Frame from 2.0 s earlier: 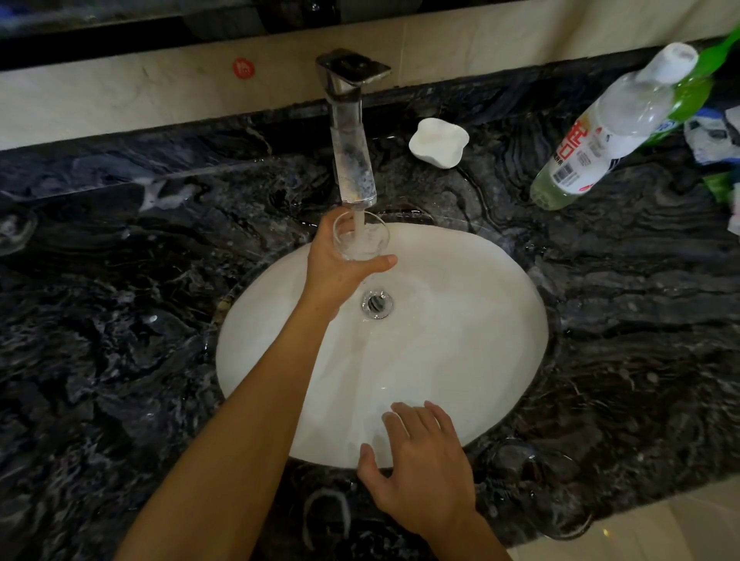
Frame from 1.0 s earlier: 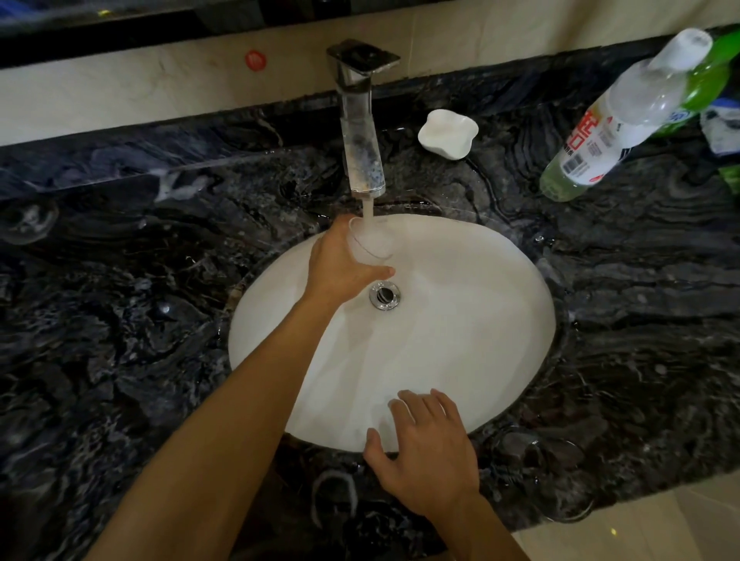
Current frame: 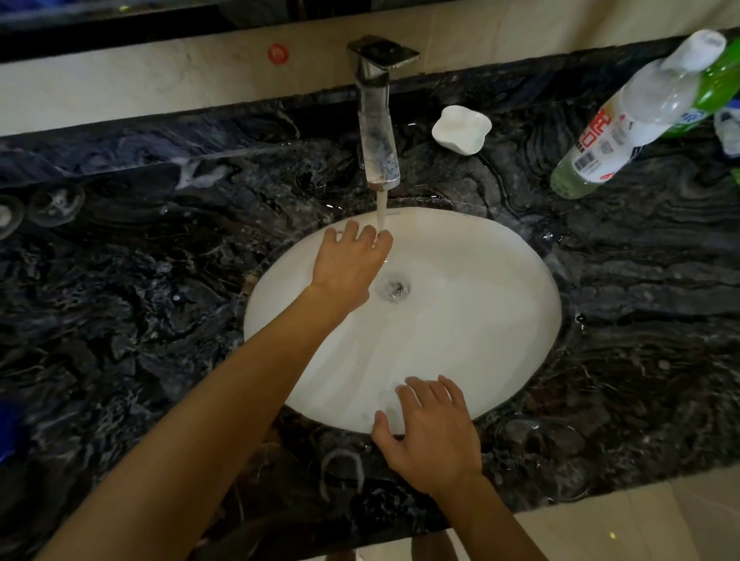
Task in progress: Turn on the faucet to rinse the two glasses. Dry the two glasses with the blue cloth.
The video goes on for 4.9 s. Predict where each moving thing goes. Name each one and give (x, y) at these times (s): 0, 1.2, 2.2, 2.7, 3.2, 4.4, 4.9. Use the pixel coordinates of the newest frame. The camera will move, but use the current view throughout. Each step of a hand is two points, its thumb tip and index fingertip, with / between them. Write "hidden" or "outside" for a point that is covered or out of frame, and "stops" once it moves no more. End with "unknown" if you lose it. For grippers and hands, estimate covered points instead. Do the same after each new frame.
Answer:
clear drinking glass: (372, 268) (337, 453) (334, 486) stops
chrome faucet lever handle: (383, 53) (383, 53) (383, 53) (383, 53) (381, 52) (387, 73) (387, 73)
left hand: (352, 278)/(377, 231) (384, 497)/(319, 430) (355, 465)/(296, 396) (396, 159)/(352, 77) (411, 136)/(385, 45) (332, 345)/(307, 303) (216, 508)/(202, 459)
right hand: (381, 415)/(402, 401) (388, 417)/(405, 398) (387, 421)/(402, 404) (388, 421)/(402, 409) (390, 415)/(408, 400) (388, 410)/(395, 356) (315, 452)/(308, 394)

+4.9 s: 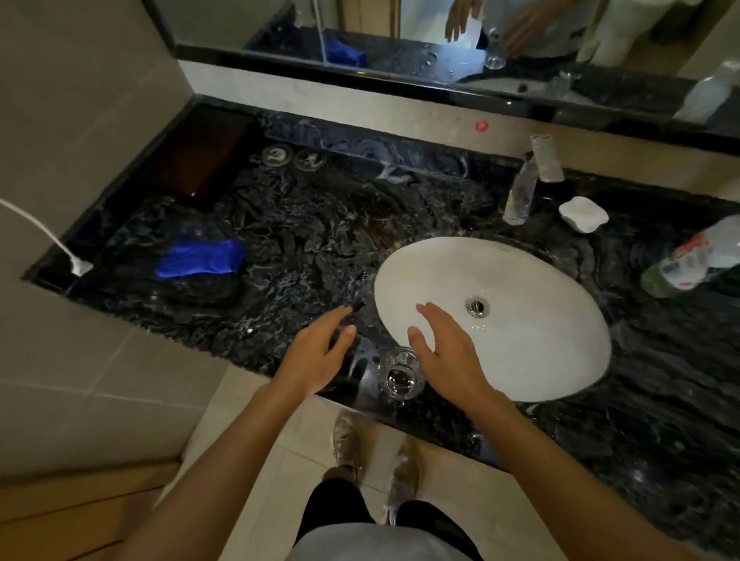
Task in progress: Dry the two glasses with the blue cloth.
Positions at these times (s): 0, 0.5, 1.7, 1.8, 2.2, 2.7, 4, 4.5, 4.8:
clear drinking glass: (400, 375) (400, 375) (400, 375) (400, 375) (400, 375) (400, 375) (421, 336) (457, 280) (445, 281)
blue cloth: (201, 258) (201, 258) (210, 236) (216, 227) (255, 210) (375, 299) (446, 329) (461, 309) (454, 300)
left hand: (351, 329)/(347, 309) (219, 287)/(207, 267) (173, 215)/(177, 215) (176, 202)/(182, 203) (221, 150)/(221, 159) (350, 275)/(355, 263) (412, 333)/(414, 309) (461, 270)/(465, 267) (445, 246)/(471, 259)
right hand: (413, 329)/(418, 305) (279, 289)/(292, 263) (235, 228)/(240, 220) (243, 227)/(244, 211) (266, 206)/(279, 212) (406, 299)/(399, 285) (436, 334)/(439, 315) (476, 280)/(483, 244) (470, 272)/(471, 237)

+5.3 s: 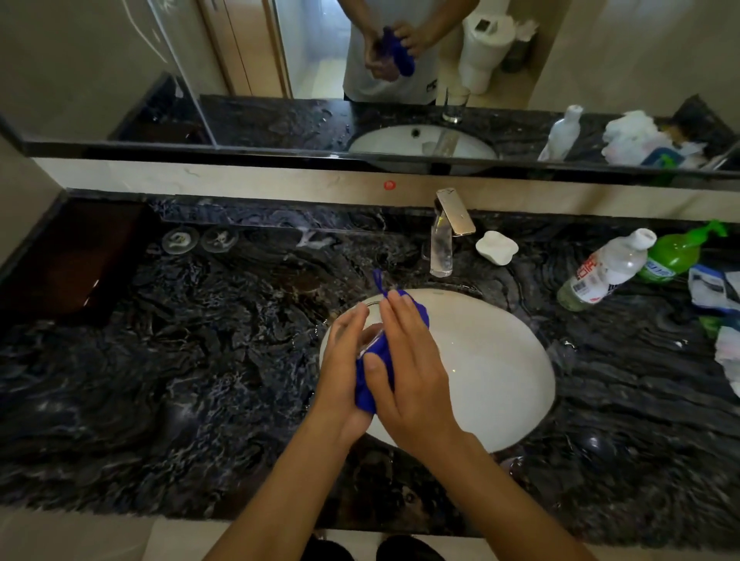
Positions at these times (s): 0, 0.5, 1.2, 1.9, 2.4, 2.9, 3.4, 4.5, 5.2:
clear drinking glass: (369, 339) (358, 314) (354, 301) (348, 334) (337, 332) (345, 319) (334, 324) (345, 326) (346, 359)
blue cloth: (376, 361) (359, 345) (351, 335) (364, 353) (344, 364) (349, 348) (347, 339) (357, 346) (365, 344)
left hand: (370, 311)/(376, 316) (343, 285)/(364, 298) (340, 285)/(369, 287) (318, 293)/(364, 301) (323, 302)/(346, 310) (331, 285)/(341, 298) (277, 279)/(333, 292) (311, 278)/(329, 311) (358, 277)/(345, 322)
right hand: (375, 345)/(389, 300) (358, 325)/(377, 280) (353, 308)/(373, 265) (376, 305)/(368, 281) (358, 320)/(360, 292) (361, 313)/(371, 282) (366, 300)/(363, 279) (368, 301)/(355, 284) (368, 294)/(343, 304)

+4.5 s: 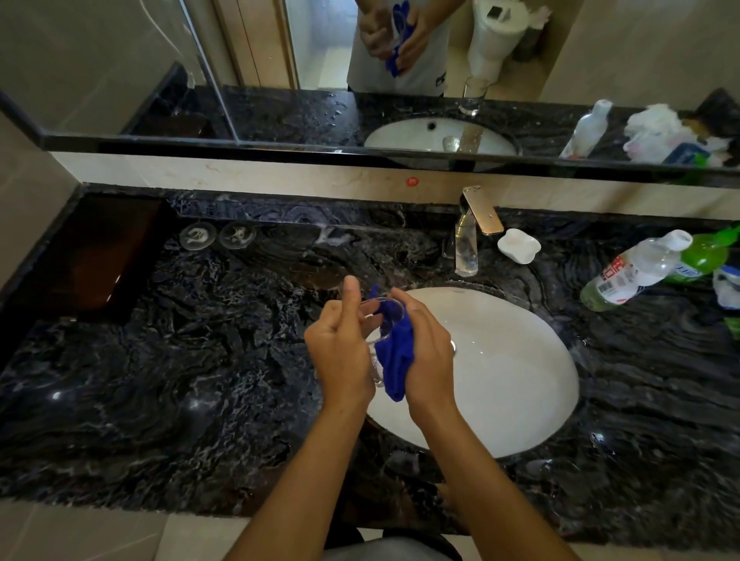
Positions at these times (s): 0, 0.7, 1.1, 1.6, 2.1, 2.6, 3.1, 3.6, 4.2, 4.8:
clear drinking glass: (380, 330) (385, 364) (384, 346) (366, 348) (399, 340) (377, 307) (398, 302) (378, 311) (381, 296) (335, 344)
blue cloth: (395, 350) (404, 349) (416, 332) (393, 344) (424, 353) (405, 329) (437, 310) (408, 322) (403, 328) (361, 361)
left hand: (350, 281)/(368, 315) (401, 282)/(384, 326) (345, 280)/(347, 342) (326, 277)/(331, 341) (396, 325)/(390, 336) (384, 307)/(382, 326) (392, 299)/(389, 318) (384, 303)/(379, 325) (383, 298)/(395, 287) (373, 352)/(356, 317)
right hand: (409, 305)/(391, 287) (407, 299)/(382, 308) (386, 288)/(365, 312) (384, 290)/(363, 320) (400, 312)/(377, 328) (425, 299)/(406, 294) (435, 272)/(405, 280) (392, 282)/(377, 276) (425, 288)/(420, 266) (333, 374)/(338, 324)

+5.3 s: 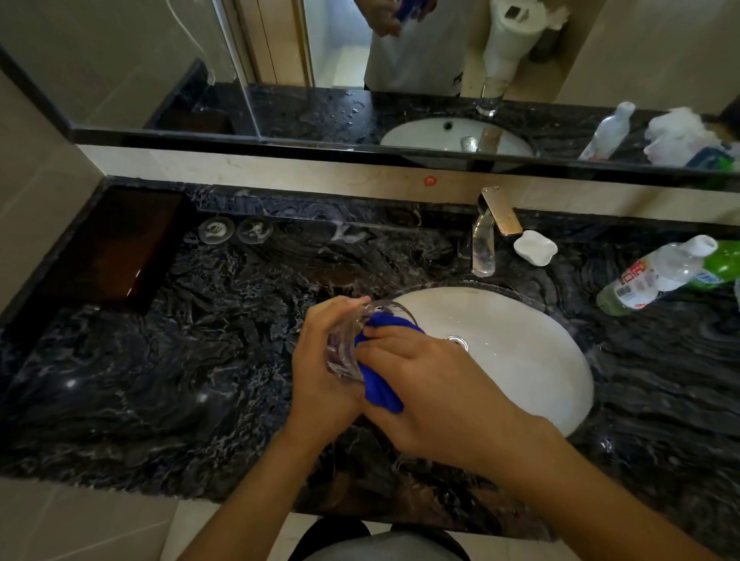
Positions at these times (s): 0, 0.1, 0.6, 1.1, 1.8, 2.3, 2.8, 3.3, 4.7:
clear drinking glass: (358, 338) (360, 339) (360, 349) (369, 335) (376, 326) (376, 322) (370, 333) (369, 339) (384, 337)
blue cloth: (382, 364) (383, 367) (377, 371) (385, 345) (396, 344) (382, 370) (379, 374) (384, 386) (410, 395)
left hand: (387, 344)/(357, 296) (389, 355)/(358, 295) (362, 306)/(399, 324) (358, 291)/(376, 310) (348, 282)/(397, 298) (341, 289)/(365, 298) (338, 296)/(359, 308) (350, 309)/(363, 320) (372, 317)/(375, 321)
right hand: (362, 405)/(355, 360) (370, 400)/(359, 358) (377, 384)/(368, 358) (381, 366)/(367, 343) (360, 364)/(369, 344) (353, 354)/(354, 326) (348, 373)/(349, 335) (350, 383)/(348, 351) (394, 350)/(373, 345)

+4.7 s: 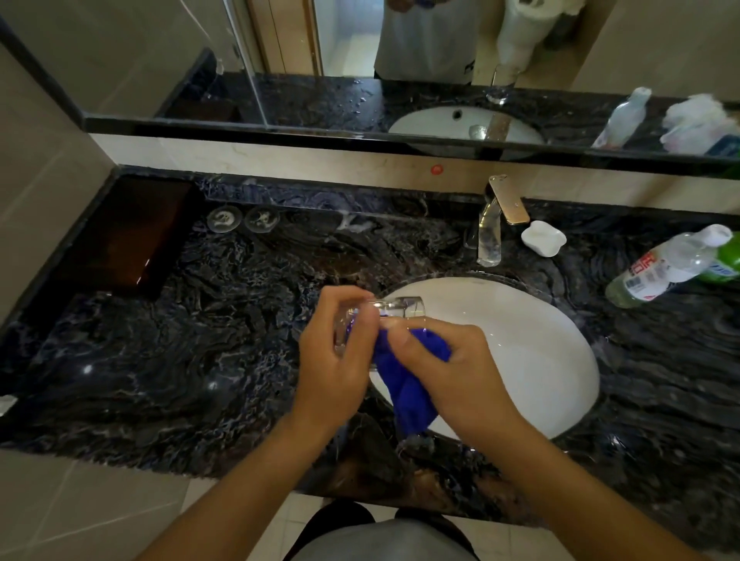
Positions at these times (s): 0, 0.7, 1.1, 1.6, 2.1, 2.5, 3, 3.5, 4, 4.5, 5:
clear drinking glass: (384, 319) (389, 339) (379, 369) (385, 390) (401, 442) (410, 450) (431, 461) stops
clear drinking glass: hidden hidden hidden hidden hidden hidden hidden (616, 512) (579, 474) (577, 426) (572, 410)
blue cloth: (408, 376) (415, 379) (419, 401) (427, 400) (462, 415) (464, 419) (509, 417) (651, 451) (651, 487) (590, 438) (609, 425)
left hand: (372, 300)/(376, 304) (371, 303)/(385, 326) (389, 360)/(391, 333) (411, 424)/(388, 359) (429, 468)/(399, 414) (434, 472)/(410, 422) (463, 479)/(414, 396) (593, 524)/(562, 426) (606, 504)/(596, 450) (576, 439)/(575, 392) (581, 464)/(563, 362)
right hand: (393, 332)/(373, 327) (379, 379)/(371, 350) (400, 346)/(388, 375) (395, 401)/(390, 373) (438, 426)/(442, 391) (448, 437)/(451, 401) (494, 428)/(489, 394) (627, 451)/(628, 419) (632, 489)/(628, 451) (539, 460)/(558, 435) (569, 449)/(564, 435)

